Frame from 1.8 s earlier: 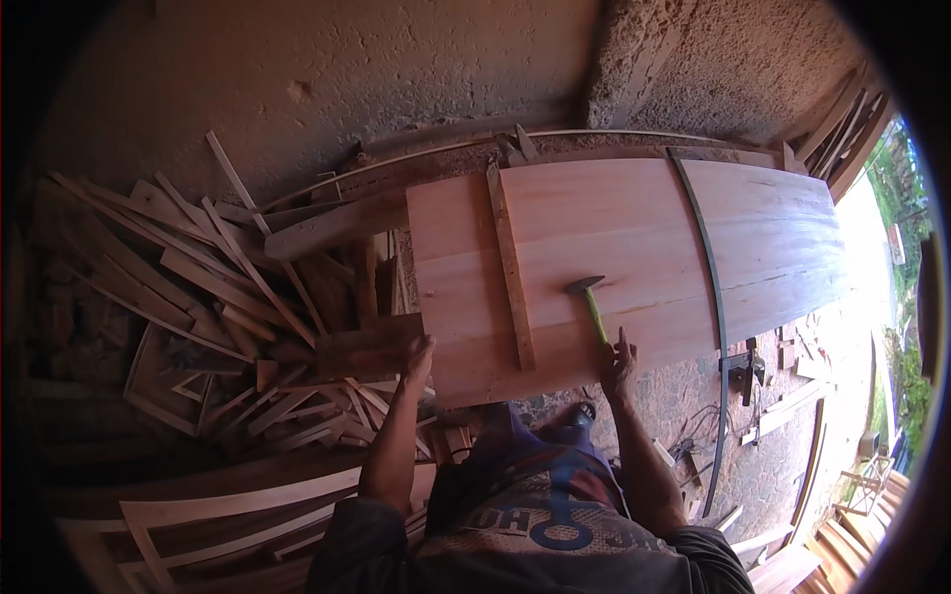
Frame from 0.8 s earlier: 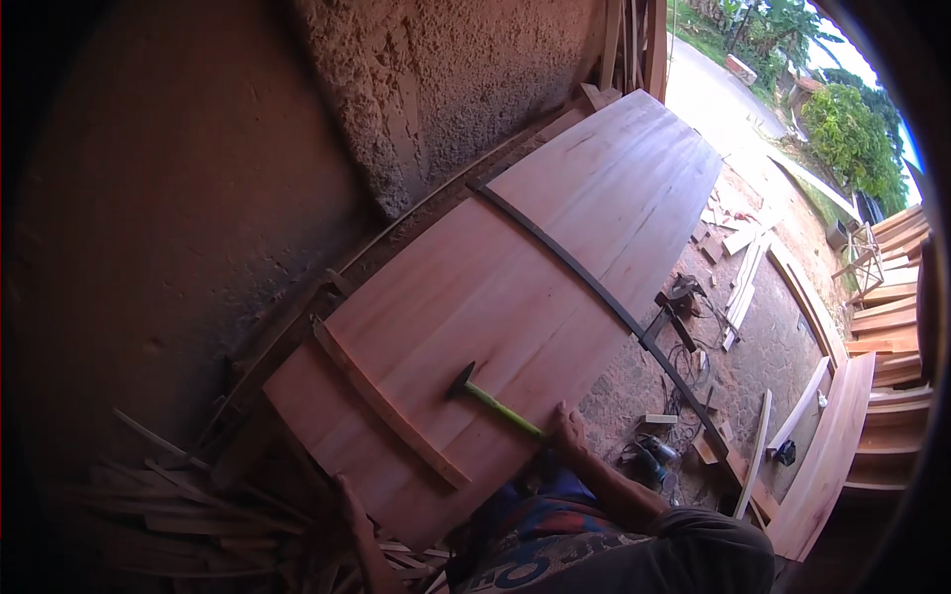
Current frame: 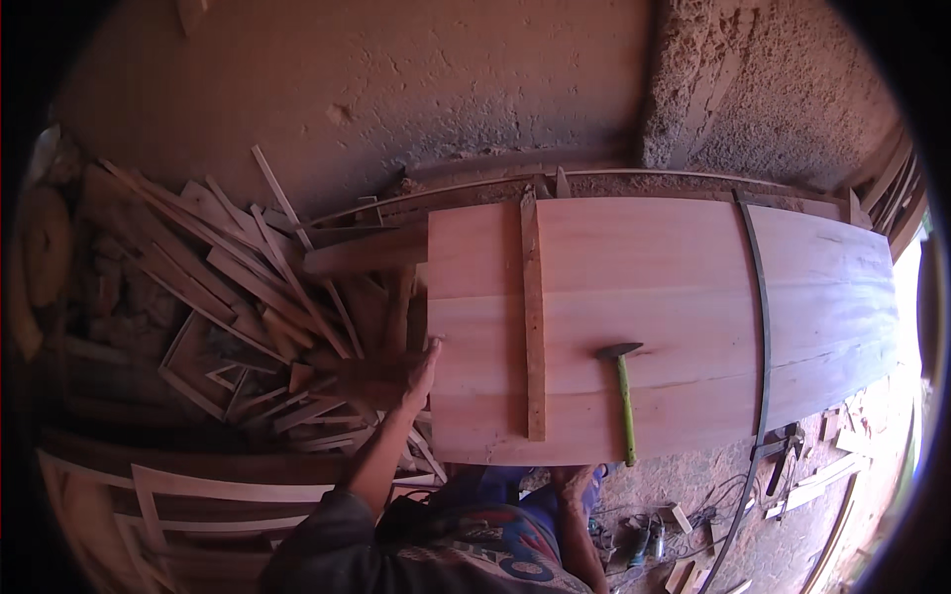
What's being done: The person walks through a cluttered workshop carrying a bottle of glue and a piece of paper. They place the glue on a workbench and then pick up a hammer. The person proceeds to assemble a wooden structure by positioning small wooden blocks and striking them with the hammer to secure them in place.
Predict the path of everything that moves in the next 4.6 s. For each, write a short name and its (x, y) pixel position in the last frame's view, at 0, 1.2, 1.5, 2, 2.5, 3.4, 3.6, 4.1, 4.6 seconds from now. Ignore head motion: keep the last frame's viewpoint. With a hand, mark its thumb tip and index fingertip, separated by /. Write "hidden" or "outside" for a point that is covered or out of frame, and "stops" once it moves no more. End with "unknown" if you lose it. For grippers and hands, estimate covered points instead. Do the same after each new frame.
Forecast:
left hand: (435, 343)/(433, 342) (456, 349)/(458, 358) (464, 361)/(460, 363) (456, 391)/(460, 395) (458, 387)/(457, 396) (454, 391)/(454, 397) (449, 386)/(452, 387) (452, 387)/(455, 385) (449, 390)/(451, 394)
right hand: (552, 454)/(573, 443) (518, 470)/(521, 455) (530, 474)/(534, 459) (545, 481)/(544, 467) (554, 478)/(555, 466) (572, 479)/(577, 463) (585, 487)/(594, 468) (608, 481)/(616, 470) (618, 487)/(631, 475)

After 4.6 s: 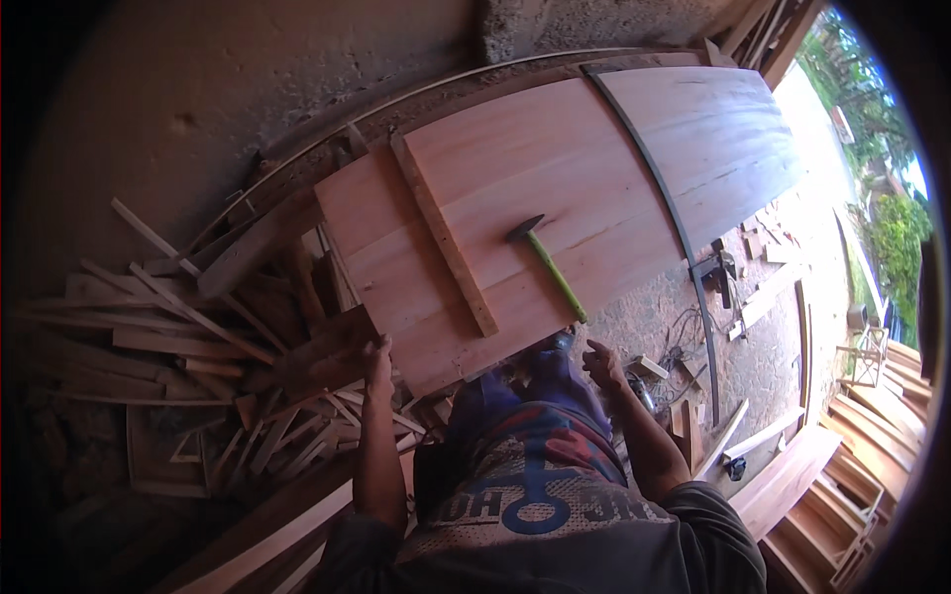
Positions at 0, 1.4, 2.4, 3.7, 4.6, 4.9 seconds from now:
long metal bar clamp: (681, 230) (704, 223) (682, 214) (678, 242) (535, 331) (548, 338)
left hand: (386, 339)/(389, 342) (671, 234)/(654, 246) (669, 230)/(653, 239) (644, 253)/(652, 258) (489, 360)/(483, 352) (495, 361)/(490, 355)
right hand: (584, 355)/(589, 340) (701, 289)/(691, 278) (701, 278)/(705, 272) (676, 344)/(677, 313) (570, 358)/(566, 353) (578, 362)/(573, 361)

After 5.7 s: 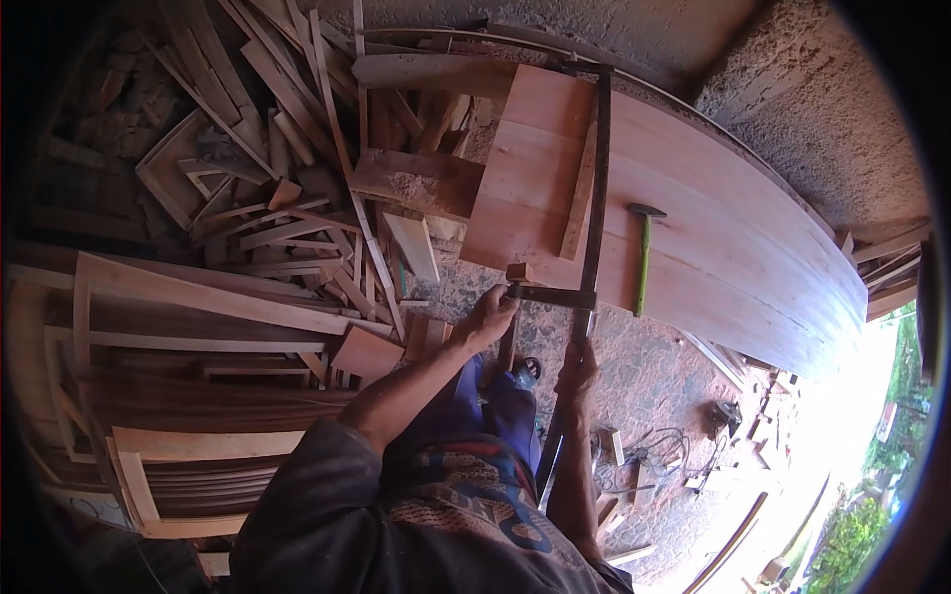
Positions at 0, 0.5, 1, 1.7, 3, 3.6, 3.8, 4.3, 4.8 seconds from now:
long metal bar clamp: (591, 270) (584, 269) (584, 274) (573, 275) stops
left hand: (513, 300)/(514, 300) (509, 302)/(505, 299) (517, 331)/(511, 332) (496, 331)/(490, 327) (494, 329)/(488, 329) (500, 331)/(490, 322) (498, 331)/(494, 329) (489, 332)/(479, 325) (501, 337)/(495, 329)
right hand: (574, 346)/(577, 339) (574, 314)/(592, 297) (573, 315)/(583, 301) (561, 318)/(573, 306) (548, 320)/(540, 339) stops

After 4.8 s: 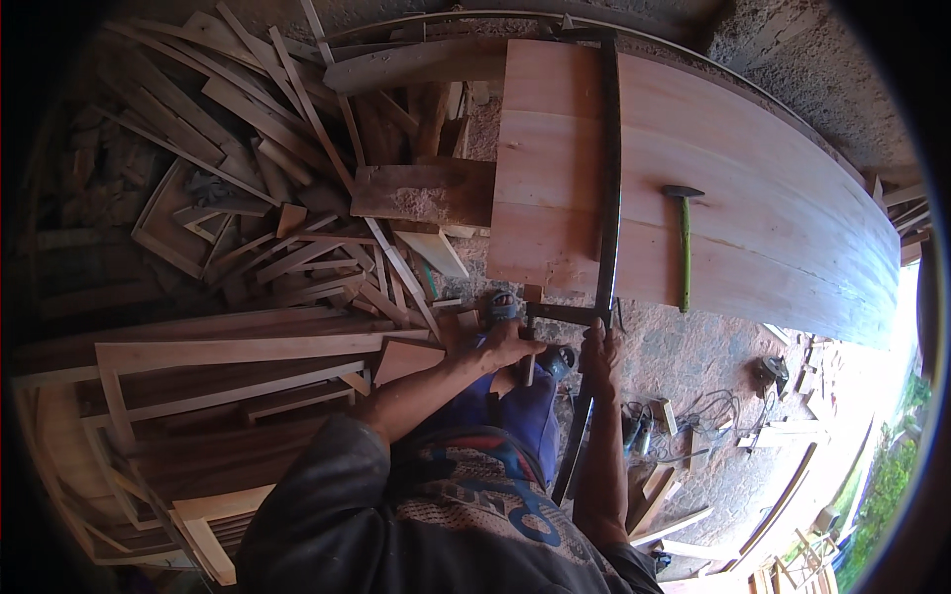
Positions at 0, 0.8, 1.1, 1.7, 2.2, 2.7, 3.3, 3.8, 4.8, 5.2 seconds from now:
left hand: (543, 346)/(536, 337) (541, 338)/(538, 331) (541, 337)/(538, 326) (528, 277)/(528, 286) (532, 277)/(529, 283) (531, 292)/(528, 297) (532, 356)/(530, 351) (534, 346)/(533, 345) (529, 275)/(528, 280) (531, 273)/(532, 280)
right hand: (596, 321)/(587, 340) (594, 320)/(587, 341) (595, 319)/(587, 341) (595, 320)/(586, 339) (591, 325)/(582, 342) (591, 323)/(583, 339) (592, 323)/(585, 338) (591, 322)/(583, 338) (592, 322)/(584, 336) (597, 327)/(603, 326)

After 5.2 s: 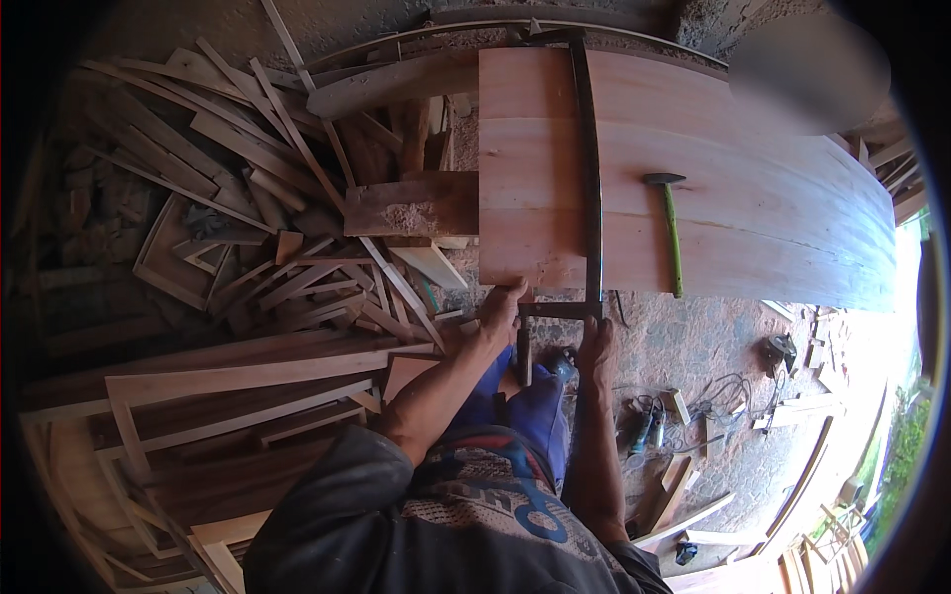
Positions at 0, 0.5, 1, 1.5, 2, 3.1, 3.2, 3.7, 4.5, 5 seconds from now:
hammer with green handle: (673, 232) (673, 232) (673, 232) (673, 232) (673, 232) (578, 71) (549, 54) (536, 51) (695, 252) (684, 265)
left hand: (523, 276)/(525, 283) (523, 280)/(524, 286) (524, 280)/(521, 286) (512, 298)/(507, 316) (511, 56)/(484, 65) (515, 53)/(506, 63) (515, 46)/(510, 56) (515, 49)/(509, 62) (488, 227)/(488, 235) (484, 210)/(486, 214)
right hand: (594, 322)/(600, 321) (508, 347)/(517, 353) (506, 350)/(510, 357) (504, 344)/(520, 345) (506, 348)/(521, 345) (580, 111)/(595, 83) (554, 88)/(560, 59) (549, 89)/(548, 57) (676, 282)/(688, 275) (541, 359)/(549, 336)

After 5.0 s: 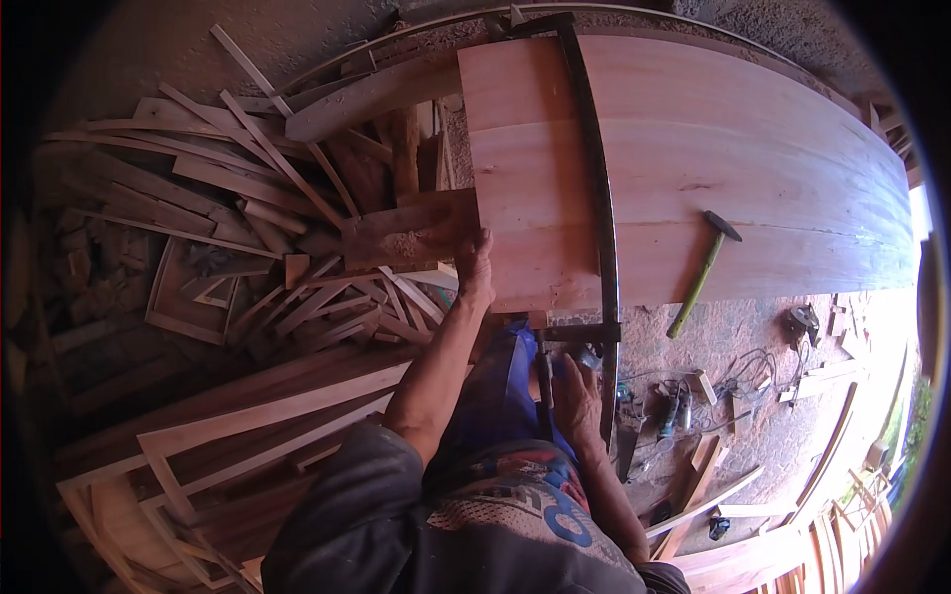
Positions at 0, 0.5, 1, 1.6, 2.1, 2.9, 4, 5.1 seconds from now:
left hand: (488, 228)/(490, 230) (492, 227)/(496, 227) (491, 226)/(493, 233) (492, 227)/(493, 231) (492, 228)/(493, 228) (484, 247)/(489, 256) (545, 297)/(534, 287) (547, 297)/(546, 289)
right hand: (561, 382)/(568, 357) (534, 370)/(551, 349) (526, 366)/(530, 354) (528, 363)/(547, 350) (527, 363)/(539, 351) (527, 367)/(535, 359) (525, 381)/(527, 383) (524, 380)/(530, 385)

